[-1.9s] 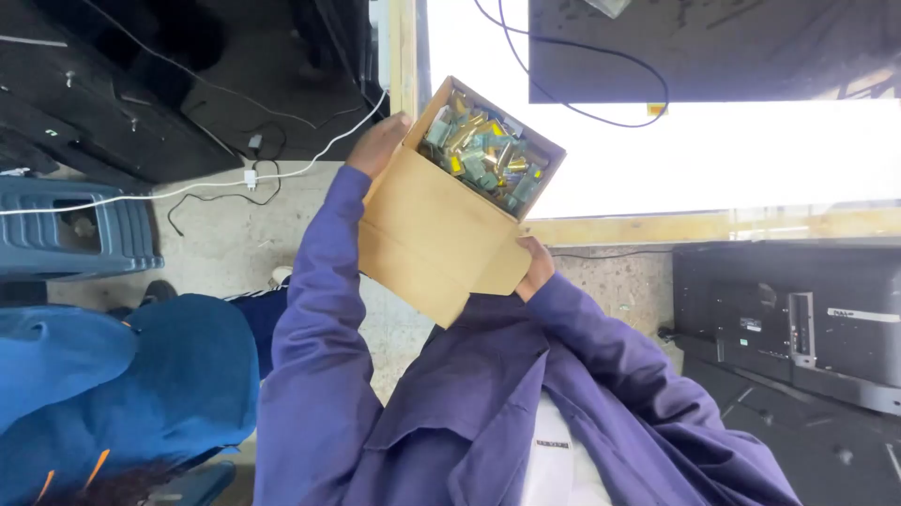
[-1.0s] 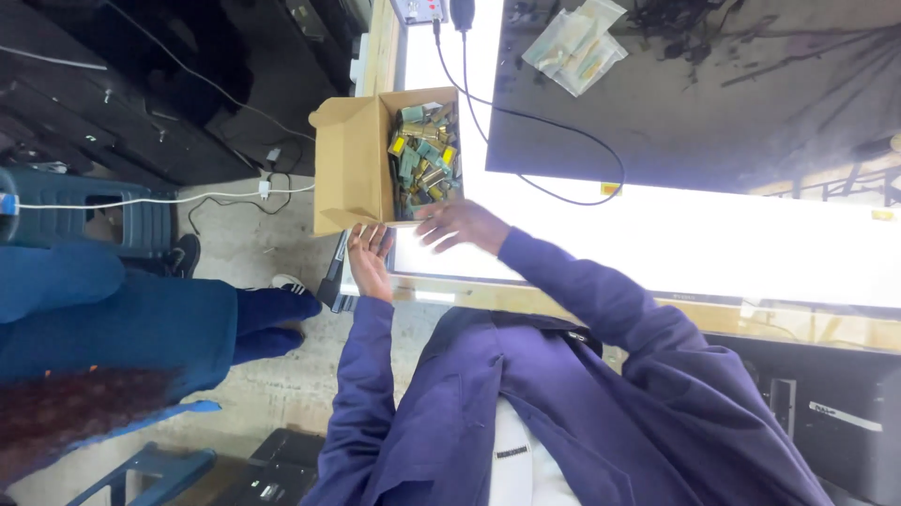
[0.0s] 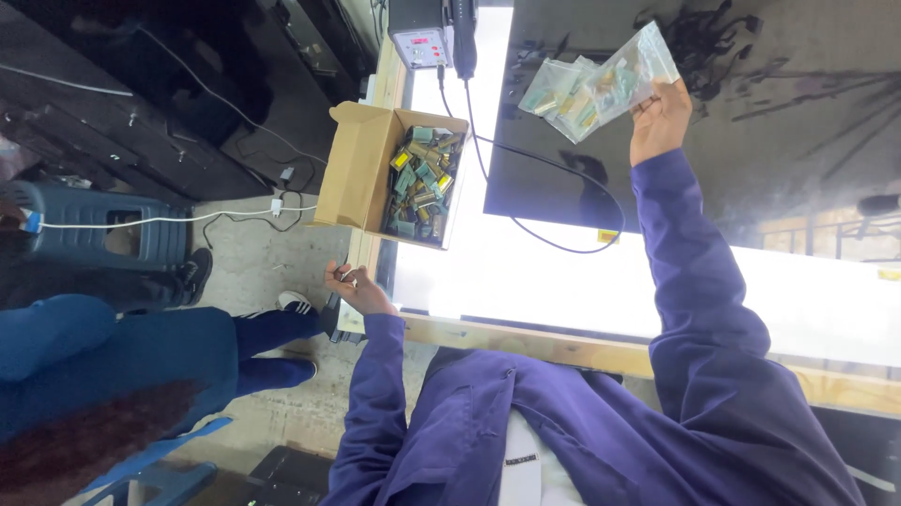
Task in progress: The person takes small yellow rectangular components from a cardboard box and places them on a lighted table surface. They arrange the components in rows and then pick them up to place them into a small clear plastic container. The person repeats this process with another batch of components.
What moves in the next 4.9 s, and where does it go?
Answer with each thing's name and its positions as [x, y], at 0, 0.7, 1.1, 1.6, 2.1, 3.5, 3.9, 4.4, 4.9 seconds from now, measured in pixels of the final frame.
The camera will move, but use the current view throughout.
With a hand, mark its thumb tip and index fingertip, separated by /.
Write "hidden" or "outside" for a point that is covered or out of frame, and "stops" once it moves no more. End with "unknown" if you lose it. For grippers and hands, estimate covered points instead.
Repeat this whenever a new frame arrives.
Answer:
small clear labelled plastic bag: [622, 82] [506, 303] [497, 306] [480, 320] [478, 323] [461, 326] [467, 350] [471, 327] [472, 326]
left hand: [358, 271]/[336, 263] [483, 313]/[480, 299] [474, 320]/[451, 292] [452, 324]/[457, 319] [436, 325]/[447, 327] [463, 335]/[459, 331] [451, 360]/[454, 357] [460, 334]/[464, 336] [460, 351]/[451, 357]
right hand: [654, 86]/[655, 74] [530, 284]/[527, 283] [514, 307]/[517, 312] [476, 373]/[490, 351] [518, 337]/[519, 330] [498, 339]/[515, 327] [459, 361]/[469, 358] [482, 332]/[485, 337] [503, 338]/[504, 342]

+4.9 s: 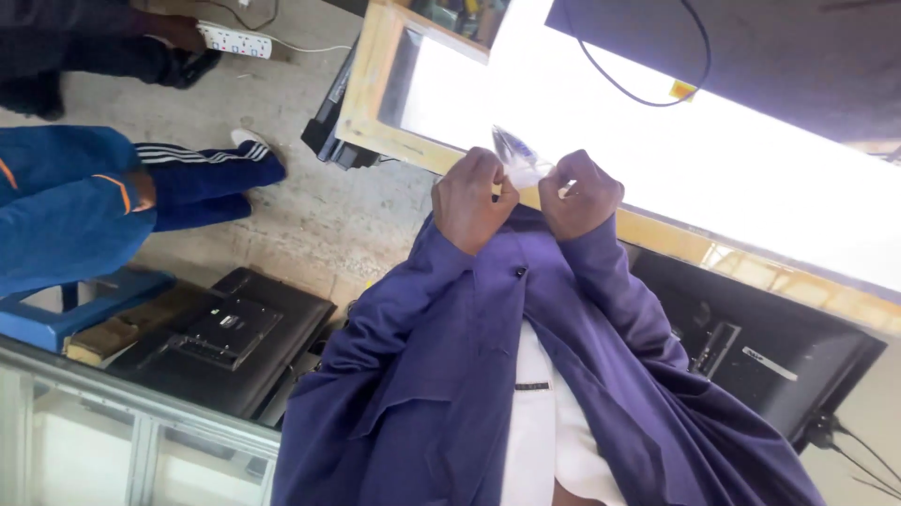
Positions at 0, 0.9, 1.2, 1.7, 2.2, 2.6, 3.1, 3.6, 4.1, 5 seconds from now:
small clear labelled plastic bag: [520, 157] [517, 155] [515, 147] [521, 145] [524, 142] [598, 106] [618, 126] stops
bright yellow-green film component: hidden hidden hidden hidden hidden hidden [550, 106] [550, 106] [554, 106] [572, 112]
left hand: [502, 183]/[492, 186] [484, 136]/[506, 119] [486, 131]/[507, 120] [494, 124]/[506, 124] [499, 120]/[513, 120] [477, 108]/[495, 100] [499, 112]/[498, 80] [482, 108]/[486, 86] [461, 116]/[479, 105] [514, 137]/[514, 128]
right hand: [559, 175]/[561, 179] [542, 166]/[543, 161] [540, 154]/[540, 147] [501, 181]/[522, 104] [504, 172]/[522, 117] [604, 115]/[613, 86] [646, 122]/[678, 110] [655, 122]/[688, 104] [559, 152]/[550, 117] [538, 153]/[545, 160]

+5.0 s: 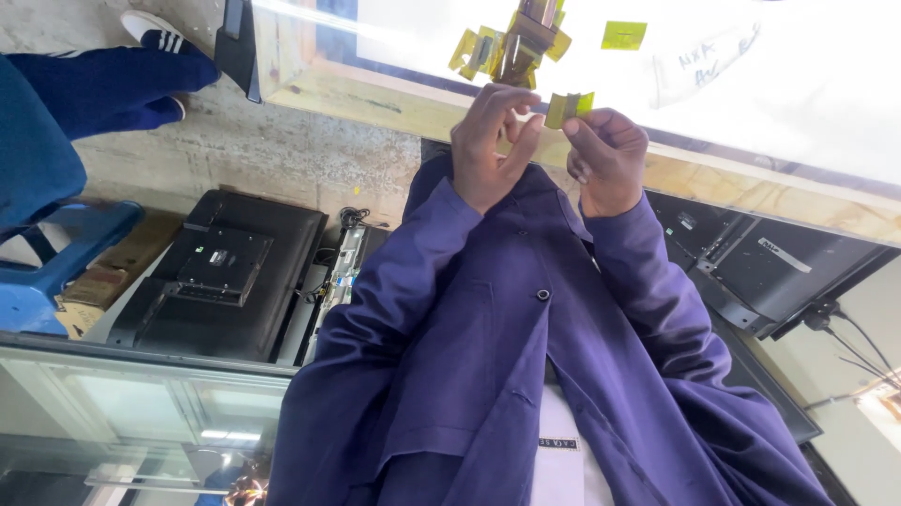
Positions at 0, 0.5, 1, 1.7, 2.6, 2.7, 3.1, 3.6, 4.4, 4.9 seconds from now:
curved yellow-green film component: [577, 108] [591, 107] [623, 93] stops
amber film component: [558, 111] [553, 103] [564, 108] [565, 103] [592, 96] [599, 93] [599, 81] stops
amber film component: hidden hidden hidden [515, 85] [517, 85] [515, 87] [529, 101] [527, 97] [522, 96] [536, 105]
left hand: [537, 116]/[537, 103] [543, 120]/[546, 116] [549, 121]/[551, 93] [533, 129]/[539, 118] [497, 113]/[501, 98] [489, 111]/[495, 92] [496, 125]/[510, 110] [481, 125]/[507, 102] [480, 126]/[501, 101] [495, 130]/[516, 108]
right hand: [569, 122]/[579, 130] [596, 121]/[578, 122] [615, 119]/[621, 98] [584, 144]/[578, 113] [581, 150]/[579, 118] [587, 149]/[586, 115] [542, 150]/[526, 120] [571, 146]/[553, 116] [573, 149]/[556, 118] [577, 145]/[563, 117]

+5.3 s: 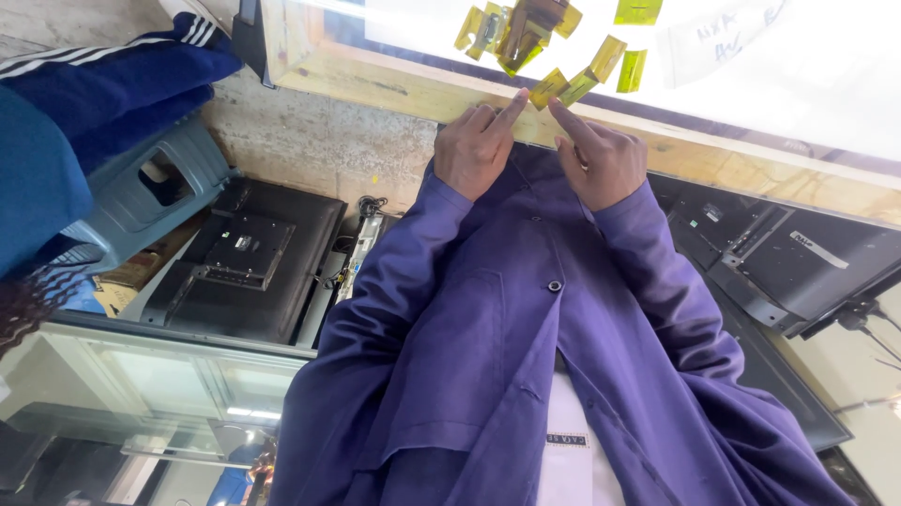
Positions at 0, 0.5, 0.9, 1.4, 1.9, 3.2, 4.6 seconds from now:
amber film component: [548, 89] [551, 87] [556, 83] [567, 88] hidden hidden hidden
yellow-green film component: [524, 55] [524, 57] [530, 81] [546, 83] hidden [544, 95] [544, 95]
yellow film component: hidden hidden [522, 52] [524, 56] [532, 81] [520, 76] [511, 82]
yellow film component with grey strip: [489, 29] [489, 29] [489, 29] [489, 29] [489, 29] [489, 29] [494, 49]
amber film component: [469, 28] [469, 28] [469, 28] [469, 28] [469, 28] [472, 31] [452, 36]
left hand: [501, 118]/[522, 92] [490, 104]/[499, 71] [488, 114]/[509, 89] [493, 110]/[515, 79] [501, 122]/[526, 98] [463, 89]/[461, 55] [471, 100]/[481, 64]
right hand: [562, 133]/[554, 101] [565, 129]/[556, 100] [545, 122]/[534, 91] [563, 121]/[551, 93] [530, 100]/[546, 45] [535, 114]/[533, 83] [496, 116]/[499, 69]

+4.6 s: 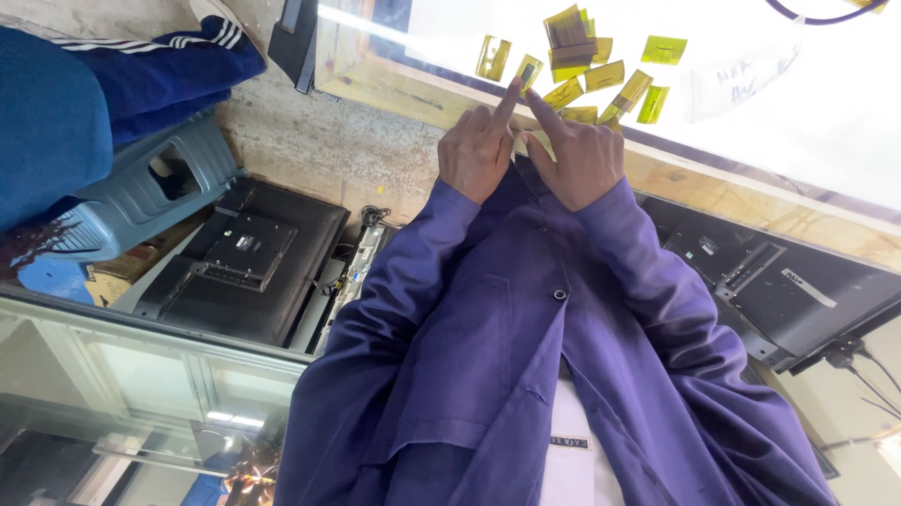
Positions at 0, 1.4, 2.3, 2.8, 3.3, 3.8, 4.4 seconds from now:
small clear labelled plastic bag: [742, 80] [742, 80] [722, 134] [598, 195] [568, 232] [481, 199] [500, 195]
yellow film component with grey strip: [527, 73] [500, 75] stops
left hand: [499, 118]/[515, 86] [528, 99]/[549, 67] [637, 187]/[653, 92] [615, 234]/[644, 170] [578, 241]/[613, 217] [510, 210]/[484, 169] [524, 210]/[505, 162]
right hand: [525, 134]/[530, 92] [585, 102]/[599, 62] [760, 135]/[760, 136] [643, 201]/[644, 171] [561, 195]/[577, 163] [590, 168]/[628, 142] [597, 151]/[618, 150]

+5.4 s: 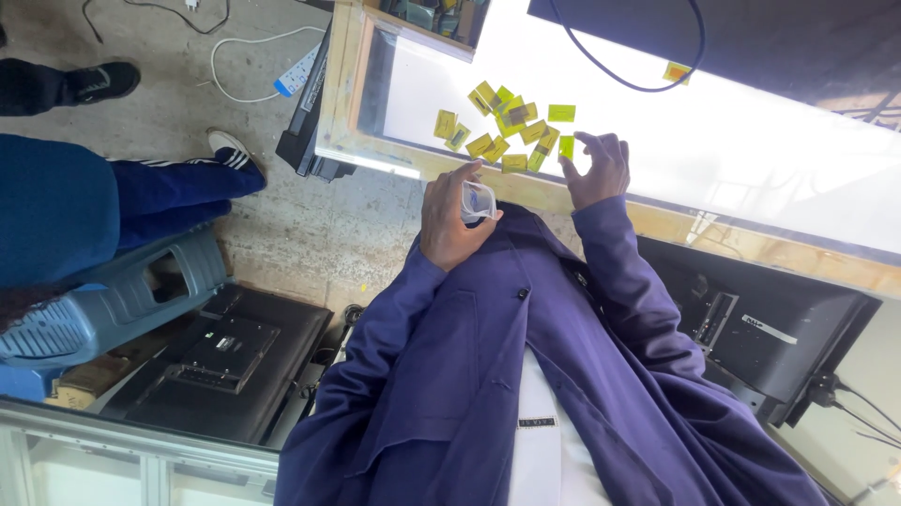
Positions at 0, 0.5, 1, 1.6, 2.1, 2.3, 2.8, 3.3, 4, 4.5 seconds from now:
small clear labelled plastic bag: [477, 202] [478, 202] [479, 200] [479, 201] [483, 201] [485, 200] [498, 193] [487, 198] stops
bright yellow-green film component: [562, 112] [562, 112] [562, 112] [562, 112] [562, 112] [562, 112] [562, 112] [562, 112] [557, 118] [562, 81]
curved yellow-green film component: [566, 148] [563, 150] [567, 145] [555, 154] [552, 155] [561, 170] [561, 170] [559, 171] [551, 126] [555, 132]
amber film component: [548, 138] [548, 138] [548, 138] [548, 138] [539, 147] [549, 139] [513, 193] hidden hidden hidden
left hand: [498, 213]/[478, 161] [497, 211]/[478, 160] [500, 210]/[479, 161] [501, 211]/[480, 161] [505, 213]/[486, 162] [506, 212]/[487, 161] [512, 205]/[502, 151] [510, 209]/[487, 156] [504, 209]/[478, 158] [507, 208]/[484, 153]
right hand: [565, 160]/[577, 135] [568, 152]/[571, 149] [560, 155]/[568, 133] [542, 160]/[562, 121] [542, 154]/[554, 146] [553, 146]/[562, 143] [513, 207]/[528, 202] [563, 184]/[569, 156] [559, 129]/[570, 116] [561, 135]/[566, 125]

